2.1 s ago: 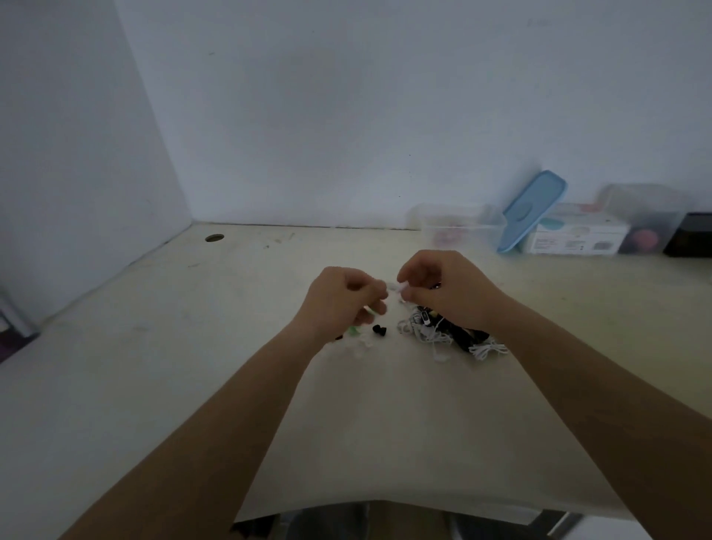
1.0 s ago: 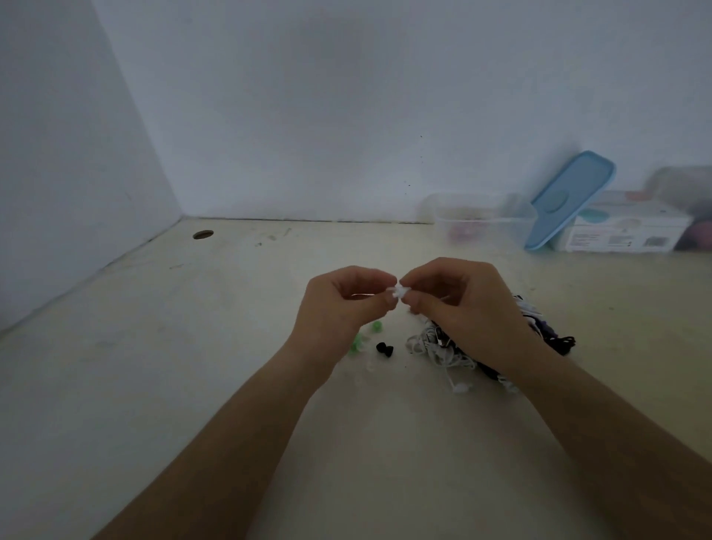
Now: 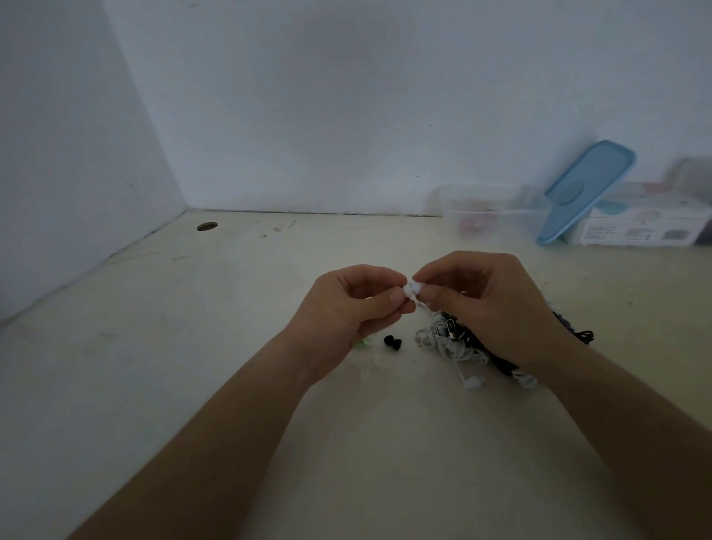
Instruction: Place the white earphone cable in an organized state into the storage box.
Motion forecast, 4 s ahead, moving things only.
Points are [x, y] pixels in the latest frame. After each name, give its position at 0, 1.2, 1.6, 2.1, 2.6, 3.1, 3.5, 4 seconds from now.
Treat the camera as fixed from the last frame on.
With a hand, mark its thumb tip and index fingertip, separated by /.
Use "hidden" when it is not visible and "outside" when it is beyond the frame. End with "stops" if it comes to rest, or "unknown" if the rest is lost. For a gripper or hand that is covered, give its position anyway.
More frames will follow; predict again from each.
white silicone ear tip: [408, 291] [412, 298] [413, 298] [419, 299] [415, 318] [411, 336] [408, 349] [408, 349]
left hand: [403, 295]/[407, 282] [407, 302]/[414, 291] [408, 304]/[414, 291] [415, 303]/[420, 283] [425, 346]/[438, 331] [415, 361]/[432, 340] [380, 332]/[371, 333] [395, 341]/[387, 343]
right hand: [420, 287]/[415, 281] [419, 297]/[416, 289] [420, 296]/[417, 289] [423, 296]/[434, 282] [460, 365]/[444, 366] [453, 325]/[429, 345] [419, 285]/[407, 287] [412, 282]/[414, 276]

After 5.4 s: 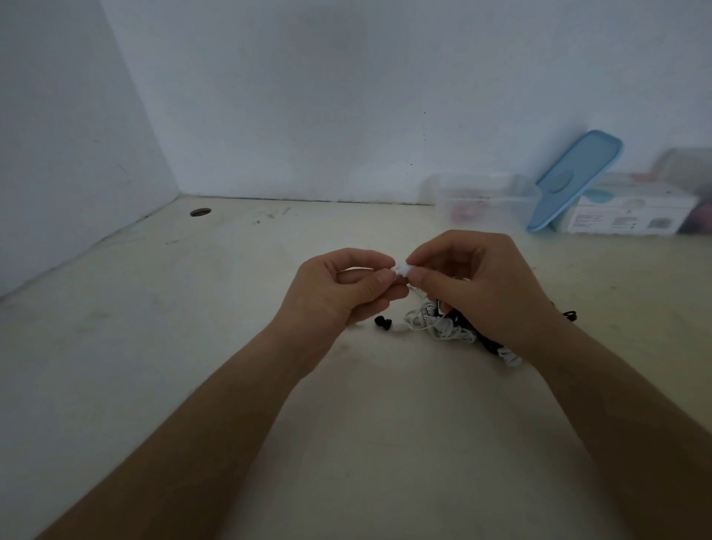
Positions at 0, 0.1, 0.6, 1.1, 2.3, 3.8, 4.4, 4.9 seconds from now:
white earphone cable: [436, 321] [436, 321] [437, 321] [437, 323] [438, 325] [496, 235] [515, 172] hidden
white silicone ear tip: [396, 271] [396, 271] [397, 277] [400, 292] [402, 287] hidden hidden hidden
left hand: [390, 274]/[395, 264] [390, 273]/[397, 263] [391, 283]/[395, 274] [396, 301]/[398, 286] [402, 295]/[403, 274] [413, 281]/[417, 262] [455, 185]/[446, 172] [470, 178]/[459, 160]
right hand: [408, 270]/[409, 266] [408, 270]/[411, 266] [409, 274]/[408, 270] [413, 288]/[409, 277] [413, 286]/[413, 275] [498, 235]/[503, 237] [506, 154]/[511, 157] [505, 160]/[494, 152]

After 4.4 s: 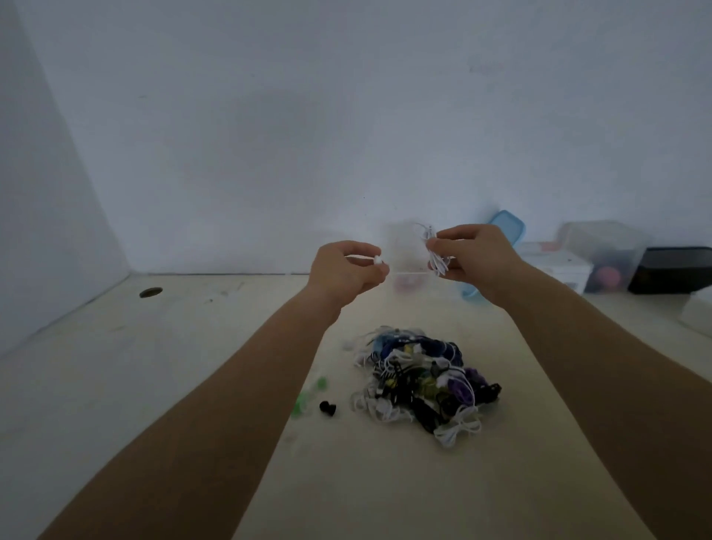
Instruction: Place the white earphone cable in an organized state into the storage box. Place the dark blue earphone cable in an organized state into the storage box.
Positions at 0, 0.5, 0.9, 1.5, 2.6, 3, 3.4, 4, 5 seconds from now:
dark blue earphone cable: [423, 347] [423, 347] [423, 347] [420, 336] [403, 324] [405, 398] [397, 421] [392, 437] [391, 420]
left hand: [386, 270]/[379, 258] [406, 254]/[396, 237] [401, 264]/[396, 251] [392, 356]/[392, 337] [338, 336]/[347, 317] [354, 382]/[349, 355] [358, 396]/[357, 376] [371, 428]/[370, 406] [287, 373]/[295, 367]
right hand: [426, 243]/[432, 244] [434, 237]/[426, 230] [428, 259]/[413, 259] [436, 345]/[432, 331] [397, 298]/[368, 315] [345, 354]/[365, 383] [377, 367]/[379, 375] [387, 431]/[373, 395] [347, 348]/[340, 354]

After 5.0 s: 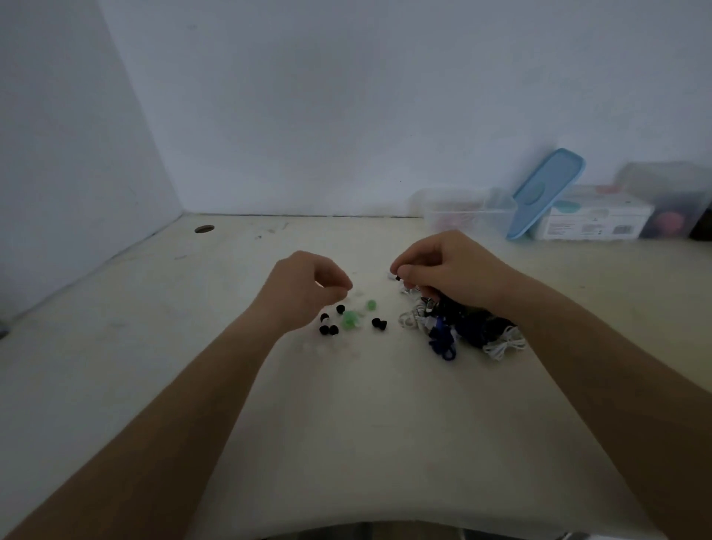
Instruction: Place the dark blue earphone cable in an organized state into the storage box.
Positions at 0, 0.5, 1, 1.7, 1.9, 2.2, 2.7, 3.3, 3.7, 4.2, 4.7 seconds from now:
left hand: [343, 292]/[350, 287] [368, 300]/[365, 303] [354, 296]/[355, 299] [380, 294]/[383, 279] [377, 295]/[385, 278] [379, 296]/[385, 278] [378, 292]/[385, 279] [381, 294]/[385, 281] [380, 293]/[385, 279] [381, 291]/[383, 278] [380, 286]/[383, 275]
right hand: [402, 268]/[395, 274] [397, 272]/[388, 278] [401, 282]/[394, 280] [403, 281]/[397, 274] [405, 283]/[398, 274] [401, 284]/[395, 276] [402, 285]/[396, 275] [399, 287]/[392, 280] [397, 285]/[390, 276] stops

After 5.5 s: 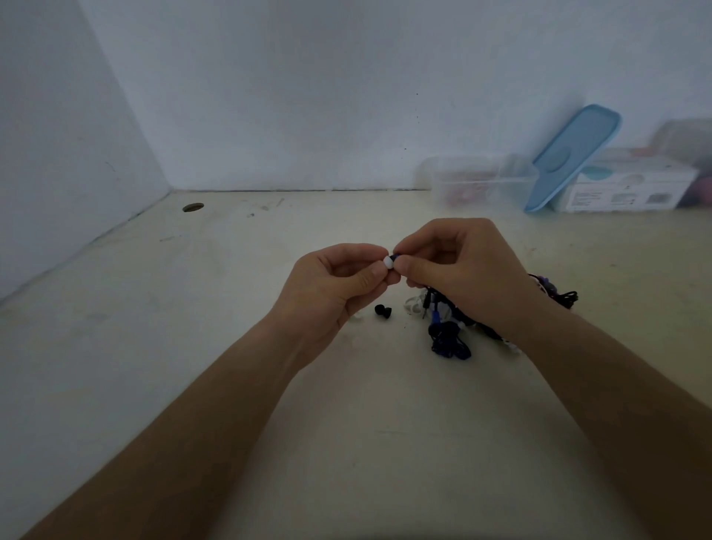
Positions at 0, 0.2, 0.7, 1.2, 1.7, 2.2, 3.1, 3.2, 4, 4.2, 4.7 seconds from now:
dark blue earphone cable: [446, 335] [446, 335] [447, 336] [447, 337] [447, 336] [447, 337] [445, 337] [446, 337] [452, 337] [454, 341] [447, 311]
white silicone ear tip: [388, 262] [389, 263] [389, 264] [392, 268] [392, 259] [392, 260] [393, 260] [395, 262] [404, 276] hidden hidden
left hand: [382, 269]/[388, 256] [384, 267]/[389, 254] [384, 269]/[387, 257] [386, 273]/[390, 261] [389, 266]/[388, 255] [387, 265]/[389, 251] [390, 265]/[393, 247] [392, 267]/[396, 246] [400, 276]/[406, 265] [421, 297]/[424, 290] [391, 289]/[394, 291]
right hand: [395, 260]/[396, 255] [395, 263]/[397, 256] [393, 262]/[393, 258] [400, 265]/[394, 258] [397, 259]/[398, 254] [401, 260]/[400, 256] [401, 258]/[407, 254] [404, 261]/[412, 258] [449, 330]/[420, 324] [464, 269]/[441, 260] [425, 226]/[404, 238]

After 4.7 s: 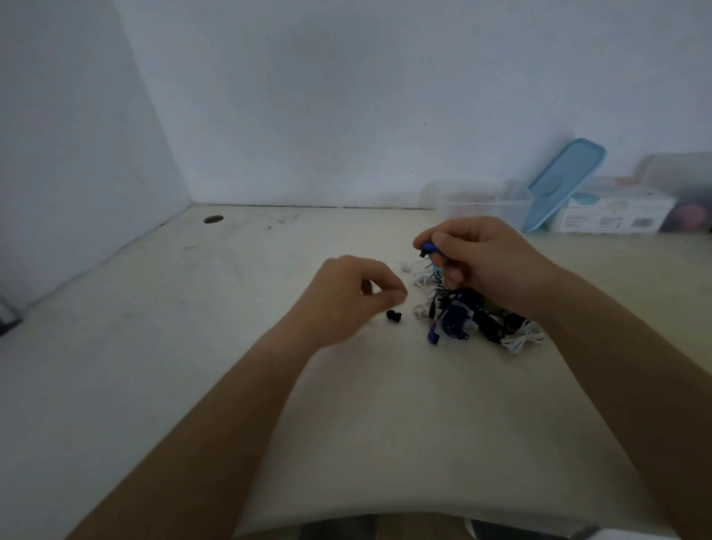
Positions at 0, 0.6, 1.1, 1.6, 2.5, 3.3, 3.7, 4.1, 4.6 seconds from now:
dark blue earphone cable: [453, 315] [452, 325] [450, 328] stops
white silicone ear tip: hidden [377, 344] [393, 290] [397, 279] [402, 289] [401, 282] [399, 278] [401, 284] [402, 285]
left hand: [403, 294]/[406, 296] [377, 346]/[386, 338] [392, 289]/[395, 283] [395, 284]/[395, 275] [397, 291]/[398, 281] [398, 285]/[399, 274] [395, 284]/[396, 273] [397, 288]/[398, 278] [396, 289]/[399, 278]
right hand: [434, 240]/[416, 250] [418, 258]/[408, 266] [425, 269]/[411, 263] [421, 277]/[409, 274] stops

